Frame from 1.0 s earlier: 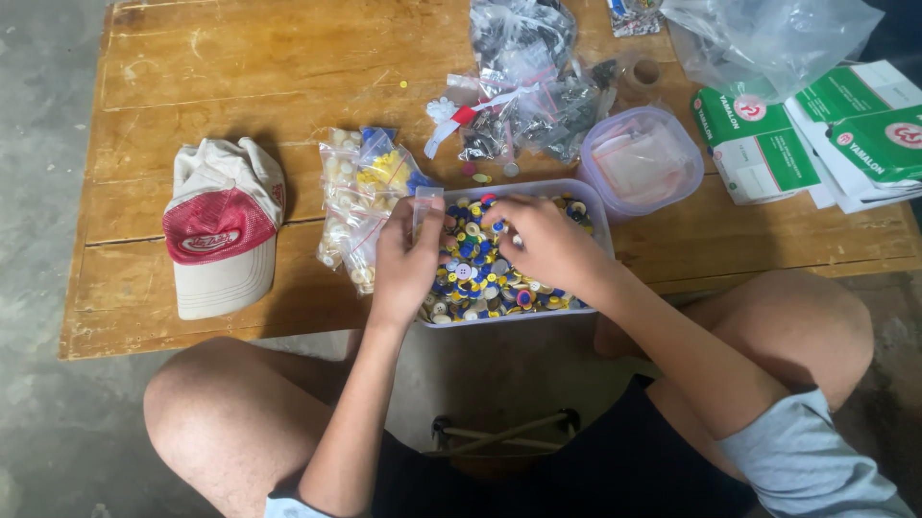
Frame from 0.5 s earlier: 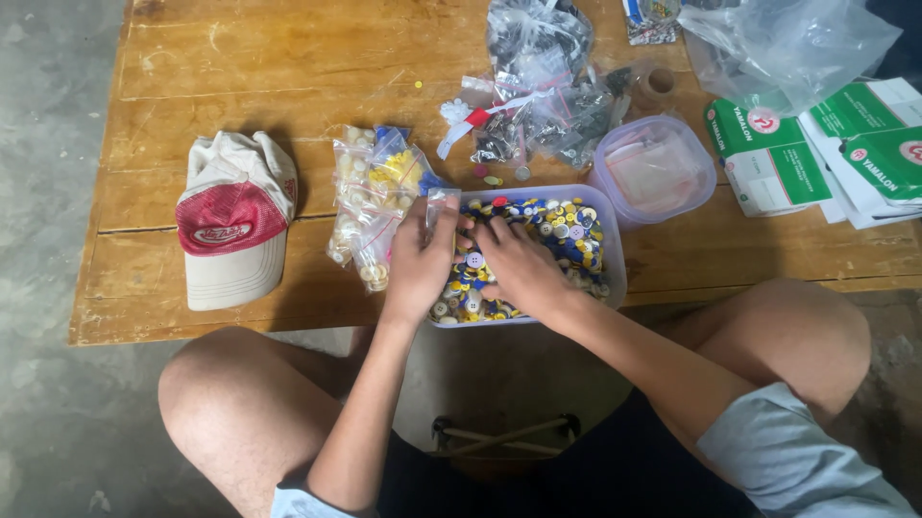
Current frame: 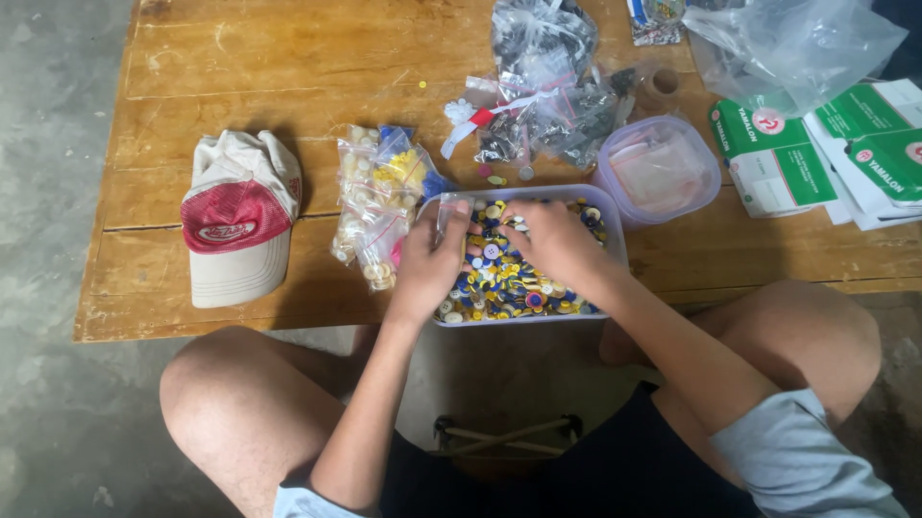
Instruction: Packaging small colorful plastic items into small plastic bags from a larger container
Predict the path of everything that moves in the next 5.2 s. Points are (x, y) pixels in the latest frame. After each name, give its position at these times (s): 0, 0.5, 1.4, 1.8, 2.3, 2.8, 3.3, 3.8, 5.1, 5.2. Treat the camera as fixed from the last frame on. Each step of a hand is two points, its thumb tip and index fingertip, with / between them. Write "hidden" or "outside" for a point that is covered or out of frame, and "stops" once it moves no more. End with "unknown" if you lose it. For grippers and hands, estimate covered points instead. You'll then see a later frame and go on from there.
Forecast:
left hand: (462, 202)/(473, 215) (485, 215)/(484, 220) (461, 198)/(474, 220) (450, 194)/(462, 209) (442, 189)/(458, 206) (452, 193)/(463, 207) (457, 198)/(470, 214) (469, 203)/(473, 206) (454, 190)/(464, 206) (464, 201)/(462, 207)
right hand: (510, 232)/(504, 219) (504, 199)/(493, 203) (505, 252)/(488, 241) (499, 273)/(480, 263) (501, 275)/(486, 263) (520, 239)/(502, 231) (533, 229)/(521, 228) (510, 255)/(505, 260) (514, 254)/(501, 243) (512, 254)/(502, 244)

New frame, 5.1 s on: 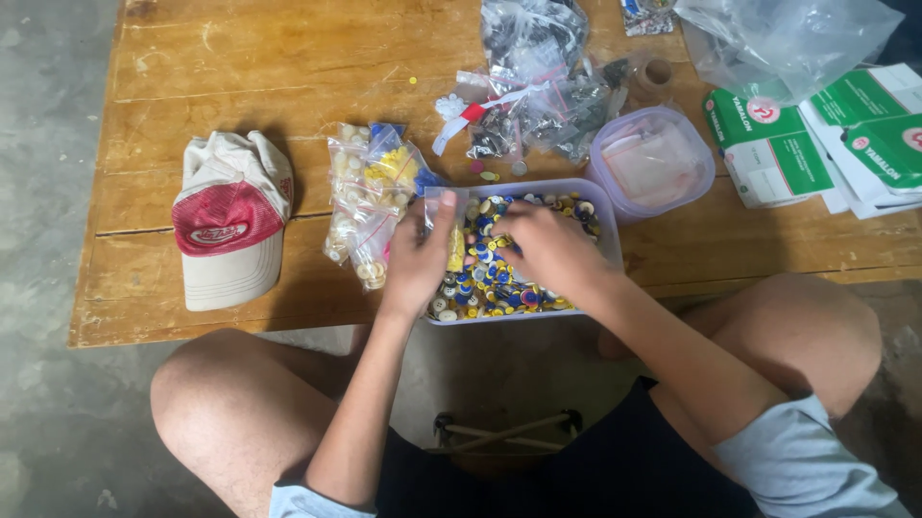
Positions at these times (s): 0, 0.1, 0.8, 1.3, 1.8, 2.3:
small clear zip bag with yellow buttons: (445, 224) (442, 220) (453, 226) (466, 232) (442, 214) (466, 238)
left hand: (442, 186)/(454, 201) (453, 196)/(452, 203) (457, 217)/(454, 213) (488, 240)/(480, 224) (451, 208)/(455, 217) (485, 258)/(457, 245)
right hand: (506, 248)/(492, 237) (504, 249)/(493, 238) (494, 226)/(486, 224) (490, 220)/(482, 203) (495, 245)/(481, 247) (497, 258)/(496, 252)

